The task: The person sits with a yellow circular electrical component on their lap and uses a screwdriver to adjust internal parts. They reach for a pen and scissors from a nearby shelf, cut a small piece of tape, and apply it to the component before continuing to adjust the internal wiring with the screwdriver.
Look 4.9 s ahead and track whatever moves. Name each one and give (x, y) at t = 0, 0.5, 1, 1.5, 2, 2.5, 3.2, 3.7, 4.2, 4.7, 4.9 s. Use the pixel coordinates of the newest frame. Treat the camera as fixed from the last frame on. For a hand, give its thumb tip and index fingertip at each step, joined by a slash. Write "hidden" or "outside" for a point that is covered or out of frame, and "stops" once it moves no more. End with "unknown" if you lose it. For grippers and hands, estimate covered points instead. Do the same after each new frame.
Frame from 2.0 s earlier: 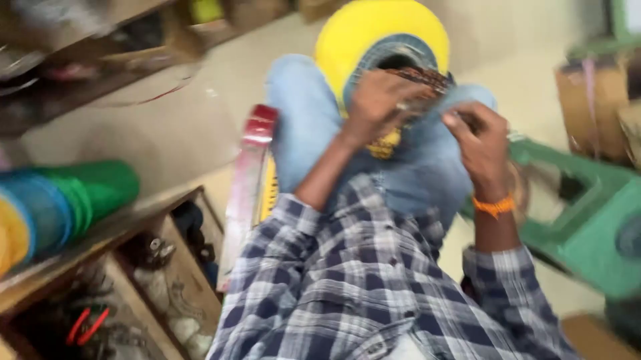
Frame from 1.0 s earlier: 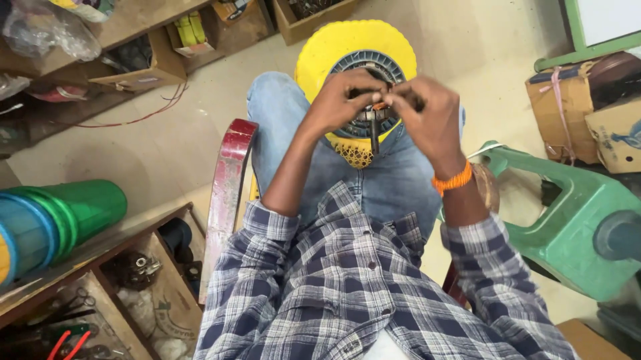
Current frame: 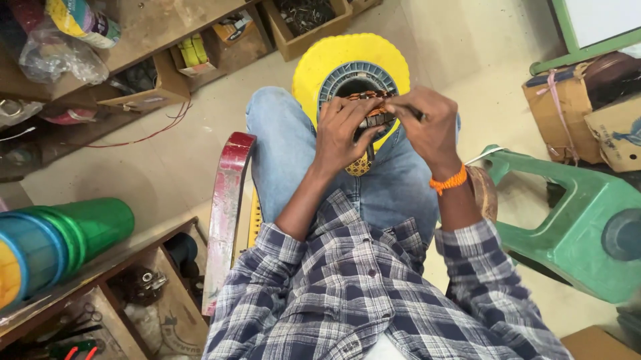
left hand: (382, 130)/(376, 97) (381, 99)/(384, 90) (360, 109)/(363, 102) (372, 118)/(389, 102) (363, 109)/(369, 102) (366, 127)/(369, 99) (384, 119)/(374, 96) (372, 101)/(376, 94) (360, 105)/(366, 99) (374, 129)/(374, 100) (374, 132)/(379, 101)
right hand: (393, 106)/(393, 101) (382, 90)/(389, 86) (370, 138)/(374, 137) (376, 141)/(374, 138) (368, 132)/(364, 131) (385, 141)/(381, 139) (380, 93)/(381, 88) (379, 95)/(387, 92) (370, 134)/(373, 134) (404, 129)/(407, 126) (391, 109)/(396, 106)

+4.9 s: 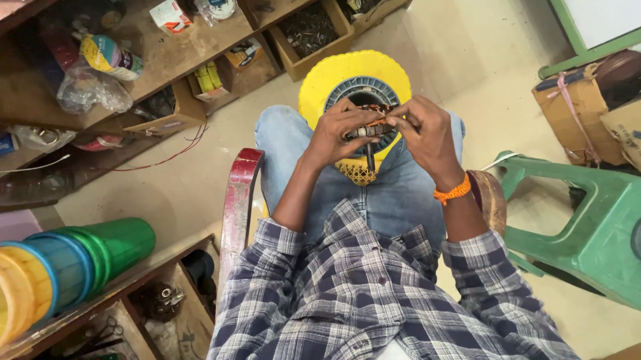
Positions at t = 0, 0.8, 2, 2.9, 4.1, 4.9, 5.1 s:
left hand: (377, 142)/(380, 113) (364, 120)/(370, 112) (380, 140)/(374, 115) (380, 108)/(383, 97) (385, 143)/(362, 120) stops
right hand: (392, 120)/(397, 117) (373, 135)/(378, 130) (406, 153)/(407, 149) (378, 102)/(381, 96) (417, 136)/(418, 131) (396, 123)/(398, 120) (390, 110)/(394, 107)

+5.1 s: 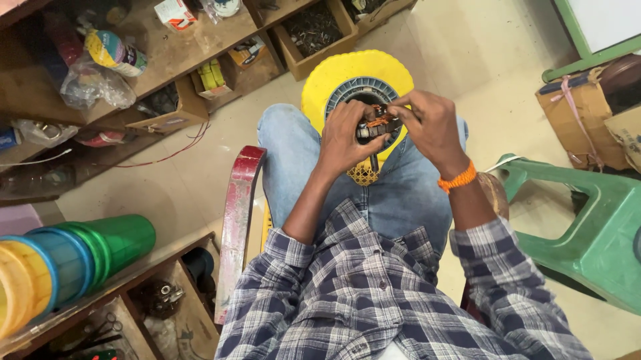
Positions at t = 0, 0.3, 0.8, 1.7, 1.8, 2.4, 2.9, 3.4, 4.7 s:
left hand: (386, 137)/(369, 117) (383, 115)/(380, 98) (364, 120)/(372, 112) (383, 141)/(369, 121) (383, 141)/(370, 120) (378, 144)/(369, 120) (380, 134)/(371, 115) (368, 125)/(374, 117) (383, 139)/(380, 107)
right hand: (394, 109)/(397, 106) (378, 99)/(382, 95) (373, 144)/(379, 141) (388, 115)/(391, 109) (389, 113)/(393, 107) (409, 147)/(411, 143) (381, 113)/(387, 109) (381, 134)/(386, 128) (386, 118)/(389, 114)

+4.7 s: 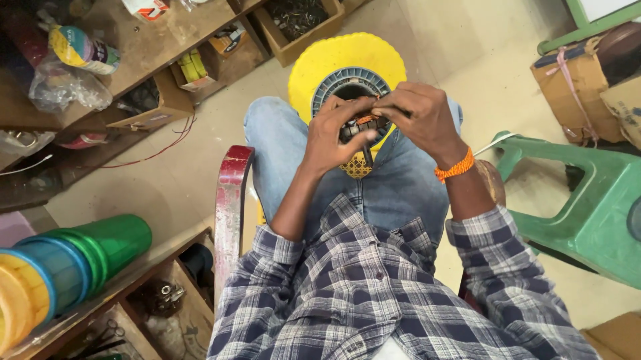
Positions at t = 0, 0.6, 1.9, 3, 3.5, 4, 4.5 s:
left hand: (375, 131)/(370, 97) (357, 117)/(360, 107) (374, 111)/(369, 89) (380, 132)/(371, 103) (380, 130)/(370, 104) (364, 107)/(367, 101) (356, 117)/(360, 105)
right hand: (376, 109)/(380, 104) (367, 139)/(371, 133) (368, 96)/(373, 91) (407, 128)/(410, 123) (378, 101)/(376, 96) (370, 111)/(378, 107) (370, 144)/(373, 145)

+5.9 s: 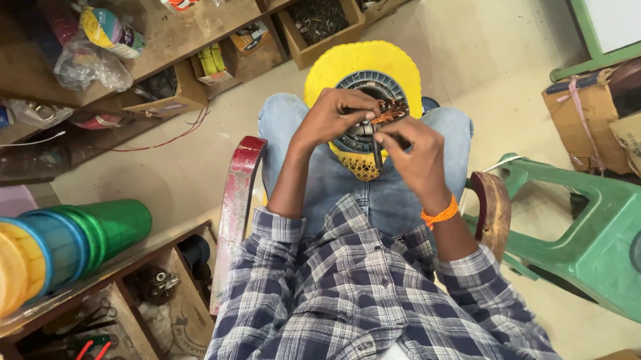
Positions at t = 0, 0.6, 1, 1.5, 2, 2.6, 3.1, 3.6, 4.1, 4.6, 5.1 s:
left hand: (372, 117)/(377, 108) (367, 126)/(373, 110) (392, 137)/(385, 112) (388, 116)/(381, 98) (367, 115)/(372, 109) (389, 136)/(373, 112) (391, 133)/(375, 112) (375, 112)/(380, 103) (371, 122)/(377, 106) (387, 136)/(385, 105) (387, 116)/(384, 96)
right hand: (380, 135)/(385, 132) (386, 152)/(387, 154) (413, 126)/(416, 124) (384, 103)/(400, 101) (382, 136)/(386, 132) (417, 136)/(416, 131) (394, 108)/(392, 103) (381, 106)/(391, 103) (382, 147)/(381, 149) (408, 119)/(409, 116) (384, 97)/(391, 93)

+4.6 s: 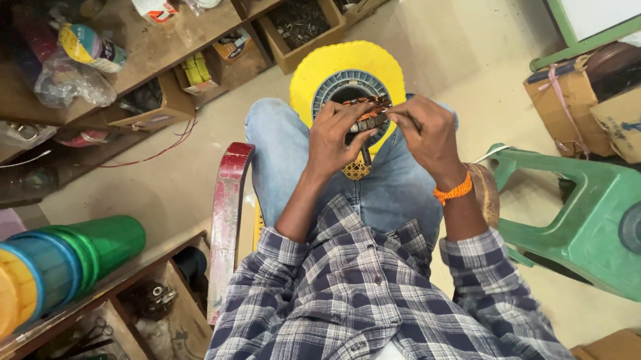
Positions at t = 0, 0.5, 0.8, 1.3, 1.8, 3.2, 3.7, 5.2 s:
left hand: (374, 133)/(369, 102) (372, 114)/(368, 94) (360, 113)/(364, 103) (355, 115)/(361, 105) (355, 116)/(360, 108) (365, 110)/(371, 102) (357, 116)/(361, 108) (302, 89)/(310, 87)
right hand: (393, 114)/(394, 111) (369, 95)/(375, 90) (365, 105)/(372, 99) (368, 142)/(371, 138) (372, 145)/(368, 142) (365, 103)/(374, 100) (373, 146)/(368, 145) (376, 185)/(373, 141)

